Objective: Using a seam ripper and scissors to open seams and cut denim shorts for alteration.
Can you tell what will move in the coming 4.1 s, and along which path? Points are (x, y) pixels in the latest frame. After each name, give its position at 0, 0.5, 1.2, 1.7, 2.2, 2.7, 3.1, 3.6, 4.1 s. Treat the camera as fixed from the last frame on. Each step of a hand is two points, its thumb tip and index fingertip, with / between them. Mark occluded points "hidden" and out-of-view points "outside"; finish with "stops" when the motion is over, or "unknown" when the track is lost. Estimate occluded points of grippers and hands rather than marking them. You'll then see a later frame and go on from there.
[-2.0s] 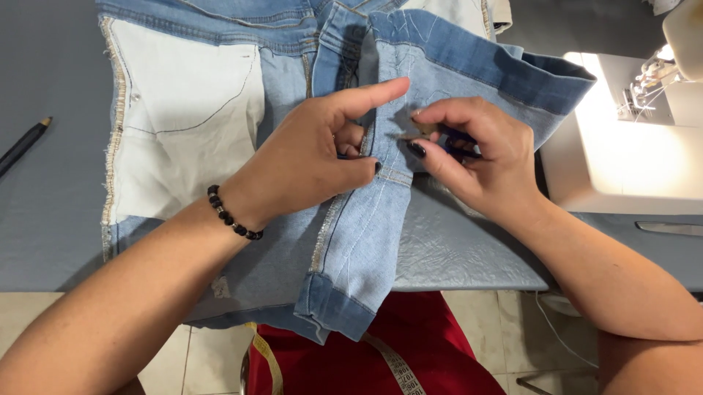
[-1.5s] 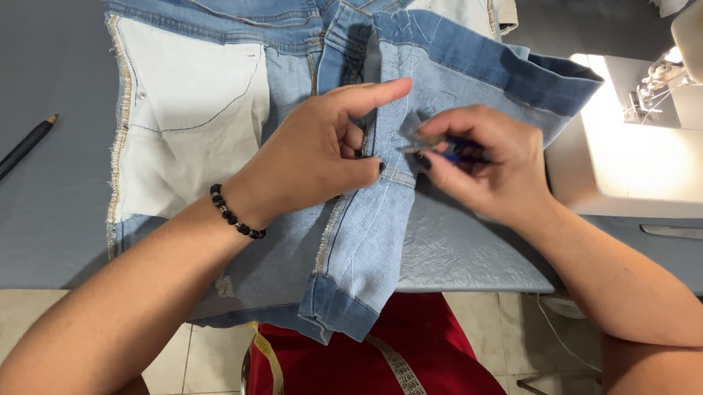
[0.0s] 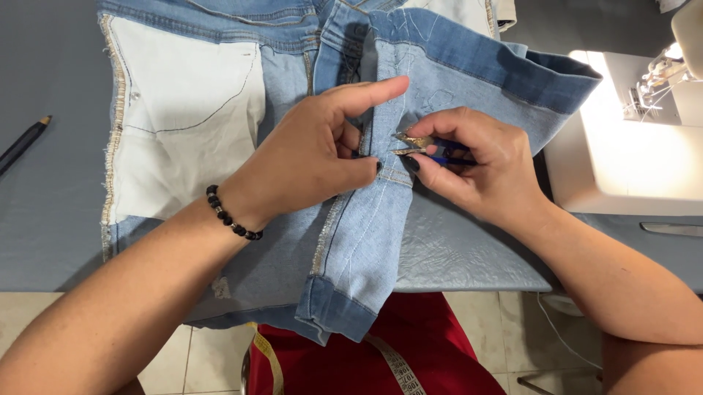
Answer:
blue-handled thread snips: (436, 150) (432, 151) (456, 115) (435, 149) (432, 151) (448, 134) (434, 156) (432, 156) (475, 148)
right hand: (410, 157)/(413, 137) (410, 160)/(413, 138) (435, 121)/(451, 92) (412, 158)/(416, 140) (409, 160)/(415, 139) (421, 139)/(431, 114) (414, 168)/(418, 145) (411, 167)/(413, 144) (423, 170)/(433, 127)

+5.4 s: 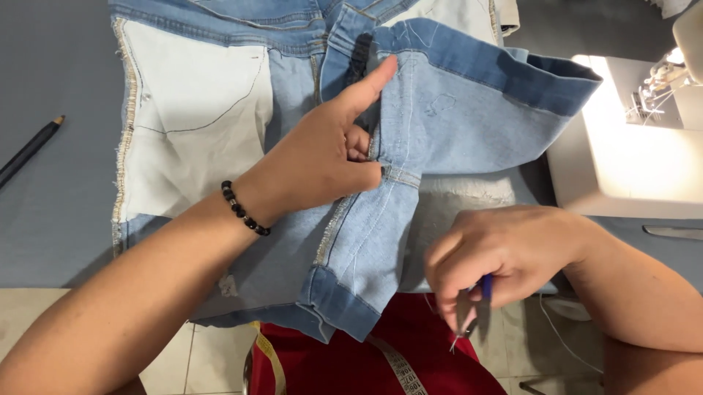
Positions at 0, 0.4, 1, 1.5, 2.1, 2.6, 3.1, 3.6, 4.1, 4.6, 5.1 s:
blue denim shorts: (326, 138) (333, 147) (353, 147) (348, 134) (338, 138) stops
blue-handled thread snips: (481, 298) (474, 144) (452, 164) (449, 248) (479, 113) (482, 113) (471, 120) (473, 139) (482, 119) (469, 125) (507, 115)
left hand: (371, 170)/(394, 58) (397, 199)/(392, 74) (421, 104)/(464, 47) (410, 118)/(448, 65) (417, 113)/(445, 66) (407, 116)/(449, 72) (413, 120)/(452, 77) (413, 124)/(453, 82) (438, 130)/(452, 68) (425, 126)/(445, 74) (406, 129)/(446, 58)
right hand: (454, 319)/(455, 324) (422, 161)/(421, 129) (417, 180)/(421, 168) (424, 262)/(419, 263) (460, 115)/(457, 107) (462, 116)/(464, 103) (457, 123)/(462, 111) (459, 132)/(458, 131) (462, 124)/(474, 93) (460, 129)/(460, 103) (483, 118)/(495, 87)

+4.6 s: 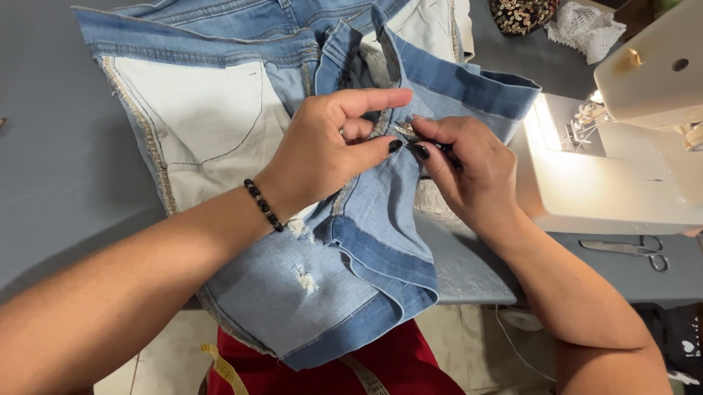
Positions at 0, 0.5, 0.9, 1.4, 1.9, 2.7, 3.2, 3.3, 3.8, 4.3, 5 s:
blue denim shorts: (310, 154) (310, 154) (310, 155) (308, 155) (309, 154) (309, 155) (310, 154) (309, 154) (309, 154) (325, 157) (334, 166)
blue-handled thread snips: (431, 143) (464, 135) (448, 142) (440, 147) (438, 146) (451, 136) (448, 153) (458, 148) (483, 136) (447, 166) (455, 225)
left hand: (392, 142)/(409, 96) (374, 144)/(410, 81) (387, 137)/(402, 79) (375, 146)/(406, 83) (377, 146)/(405, 84) (369, 144)/(405, 81) (379, 147)/(410, 83) (373, 145)/(408, 82) (367, 144)/(408, 81) (379, 185)/(394, 156) (350, 262)/(390, 188)
right hand: (423, 147)/(422, 123) (443, 137)/(453, 110) (425, 147)/(437, 122) (416, 158)/(424, 129) (414, 152)/(426, 129) (432, 138)/(439, 112) (443, 153)/(425, 137) (450, 142)/(435, 135) (460, 124)/(458, 94) (406, 168)/(416, 139) (416, 233)/(421, 220)

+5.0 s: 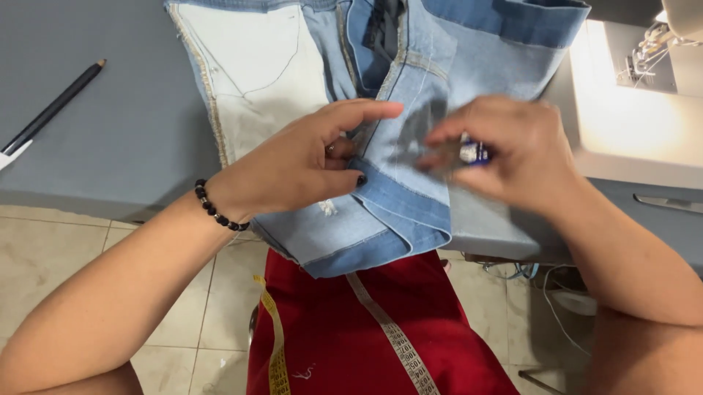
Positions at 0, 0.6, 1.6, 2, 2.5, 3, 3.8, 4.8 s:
blue denim shorts: (346, 88) (341, 101) (337, 101) (340, 98) (339, 98) (335, 96) (332, 100) (340, 103)
blue-handled thread snips: (467, 153) (439, 156) (433, 153) (454, 156) (436, 133) (447, 128) (427, 149) (416, 156)
left hand: (359, 181)/(400, 112) (375, 177)/(400, 124) (370, 168)/(393, 115) (400, 163)/(409, 136) (379, 133)/(369, 150) (390, 151)/(396, 115) (384, 134)/(365, 160) (387, 126)/(375, 143)
right hand: (427, 161)/(433, 147) (392, 178)/(406, 128) (410, 151)/(406, 140) (415, 159)/(420, 161) (394, 153)/(396, 130) (400, 131)/(402, 128) (422, 157)/(424, 146) (405, 162)/(418, 148)

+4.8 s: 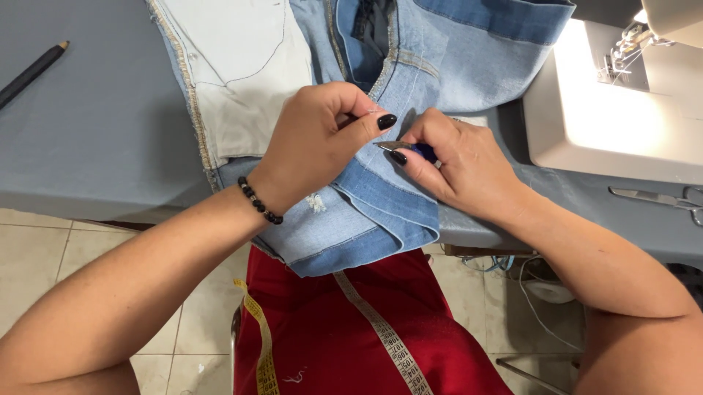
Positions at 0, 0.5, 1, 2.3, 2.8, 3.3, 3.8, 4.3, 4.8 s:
blue denim shorts: (335, 88) (335, 88) (292, 89) (270, 146) (335, 156) (350, 154) (341, 174) (345, 192) (319, 212)
blue-handled thread snips: (412, 149) (498, 177) (462, 95) hidden hidden hidden hidden hidden hidden
metal scissors: (669, 201) (669, 201) (669, 201) (669, 201) (675, 203) (664, 225) (609, 335) outside outside
left hand: (386, 118)/(373, 135) (95, 26)/outside (378, 161)/(399, 110) (432, 242)/(460, 212) (444, 281)/(468, 237) (466, 297)/(461, 300) (433, 248)/(435, 254) (453, 255)/(449, 246) (437, 281)/(424, 260)
right hand: (402, 155)/(413, 141) (450, 206)/(464, 160) (446, 113)/(427, 61) (551, 192)/(543, 182) outside/(696, 196) (689, 266)/(683, 230) (558, 367)/(531, 334) (472, 382)/(464, 335) (451, 256)/(454, 249)

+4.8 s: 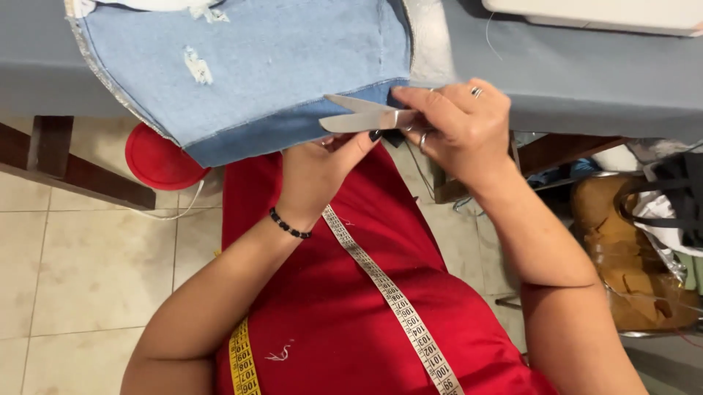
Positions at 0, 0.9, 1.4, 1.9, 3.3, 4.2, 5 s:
blue denim shorts: (242, 55) (242, 51) (242, 49) (244, 50) (246, 75) (250, 58) (253, 27)
metal scissors: (387, 117) (448, 65) (429, 74) (413, 106) (408, 98) (459, 129) (425, 189)
left hand: (386, 128)/(372, 113) (388, 135)/(387, 109) (368, 131)/(368, 134) (380, 147)/(383, 140) (370, 135)/(377, 156) (381, 117)/(378, 153) (390, 99)/(383, 149)
right hand: (401, 107)/(401, 93) (417, 106)/(413, 106) (393, 113)/(398, 105) (391, 133)/(394, 127) (384, 124)/(390, 120) (421, 193)/(413, 157) (431, 263)/(402, 234)

